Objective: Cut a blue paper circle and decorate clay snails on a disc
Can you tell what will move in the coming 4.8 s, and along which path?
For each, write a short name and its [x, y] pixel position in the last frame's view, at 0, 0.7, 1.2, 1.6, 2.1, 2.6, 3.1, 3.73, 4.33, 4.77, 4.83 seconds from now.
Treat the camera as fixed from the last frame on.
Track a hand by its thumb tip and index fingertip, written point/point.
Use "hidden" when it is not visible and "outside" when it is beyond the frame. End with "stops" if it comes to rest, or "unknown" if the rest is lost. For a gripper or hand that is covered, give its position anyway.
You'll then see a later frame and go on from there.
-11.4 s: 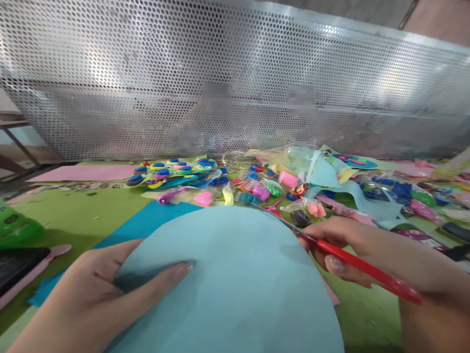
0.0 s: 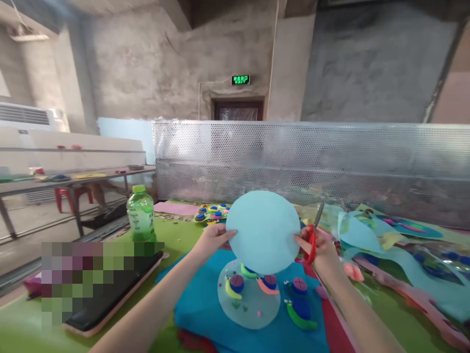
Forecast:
light blue paper circle: [263, 231] [247, 222] [255, 224] [239, 231] [234, 225] [234, 223] [232, 222] [232, 221] [226, 216] [229, 218] [231, 218]
red-handled scissors: [313, 235] [331, 241] [303, 249] [309, 248] [320, 242] [346, 266] [333, 266] [337, 280] stops
left hand: [240, 232]/[239, 232] [226, 222]/[223, 223] [234, 225]/[231, 226] [221, 220]/[217, 222] [214, 214]/[210, 205] [212, 214]/[217, 207] [210, 213]/[215, 205] [208, 212]/[214, 205] [202, 210]/[209, 204] [204, 210]/[212, 205] [205, 211]/[213, 205]
right hand: [291, 235]/[302, 238] [308, 240]/[319, 240] [282, 252]/[288, 248] [290, 245]/[286, 246] [300, 240]/[302, 245] [339, 257]/[343, 262] [338, 271]/[334, 265] [345, 259]/[342, 262] [379, 244]/[376, 237] unknown

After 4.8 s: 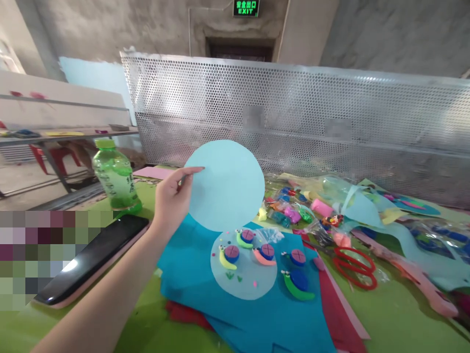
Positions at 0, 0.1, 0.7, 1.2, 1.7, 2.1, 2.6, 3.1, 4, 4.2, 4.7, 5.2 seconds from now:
light blue paper circle: [224, 185] [226, 185] [224, 190] [227, 191] [228, 194] [228, 194] [229, 195] [239, 201] [285, 255] [284, 256] [286, 257] [275, 275]
teal clay snail with pink-topped shell: [296, 259] [296, 259] [296, 259] [296, 259] [296, 259] [296, 259] [296, 259] [297, 257] [311, 221] [307, 223] [309, 225] [297, 229]
left hand: [191, 175]/[201, 169] [192, 175]/[203, 169] [193, 178]/[206, 174] [196, 179]/[209, 175] [200, 180]/[211, 176] [201, 182]/[212, 178] [204, 183]/[213, 177] [215, 188]/[217, 180] [258, 227]/[257, 214] [261, 229]/[259, 209] [266, 239]/[264, 214] [230, 207]/[276, 234]

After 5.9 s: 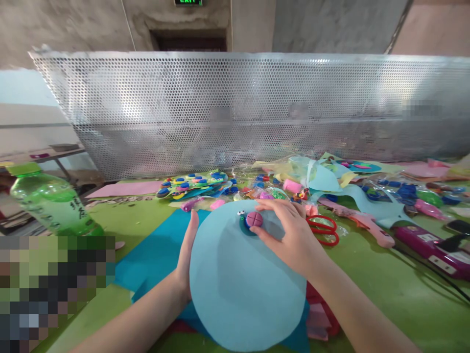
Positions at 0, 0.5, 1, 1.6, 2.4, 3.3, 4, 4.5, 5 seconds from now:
light blue paper circle: [248, 270] [206, 227] [216, 232] [225, 237] [229, 243] [242, 267] [212, 231] [197, 234] [183, 237]
teal clay snail with pink-topped shell: [251, 222] [205, 191] [213, 196] [220, 202] [226, 205] [242, 222] [280, 204] [277, 274] [277, 275]
green clay snail with blue shell: [275, 261] [275, 261] [276, 262] [257, 223] [251, 231] hidden [274, 245] stops
left hand: [200, 213]/[245, 225] [157, 202]/[192, 201] [164, 205]/[204, 200] [175, 207]/[217, 204] [183, 207]/[221, 205] [207, 214]/[239, 218] [154, 196]/[181, 194] unknown
right hand: [257, 225]/[258, 205] [273, 242]/[271, 231] [280, 265]/[276, 252] [259, 230]/[256, 213] [254, 237]/[249, 220] [257, 228]/[254, 210] [278, 211]/[278, 194] [281, 282]/[269, 260] [286, 238]/[280, 237]

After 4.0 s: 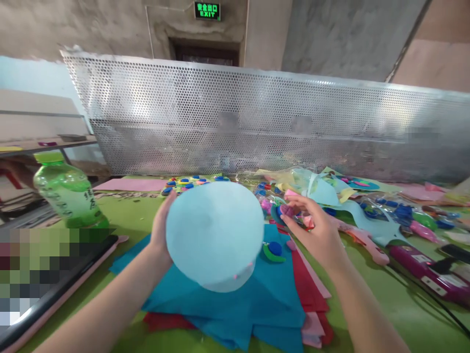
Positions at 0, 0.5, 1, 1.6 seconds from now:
light blue paper circle: [215, 232] [200, 234] [186, 236] [195, 245]
teal clay snail with pink-topped shell: [283, 212] [276, 281] stops
right hand: [281, 219]/[282, 203] [279, 287]/[269, 265] [286, 245]/[280, 244] [299, 236]/[290, 229]

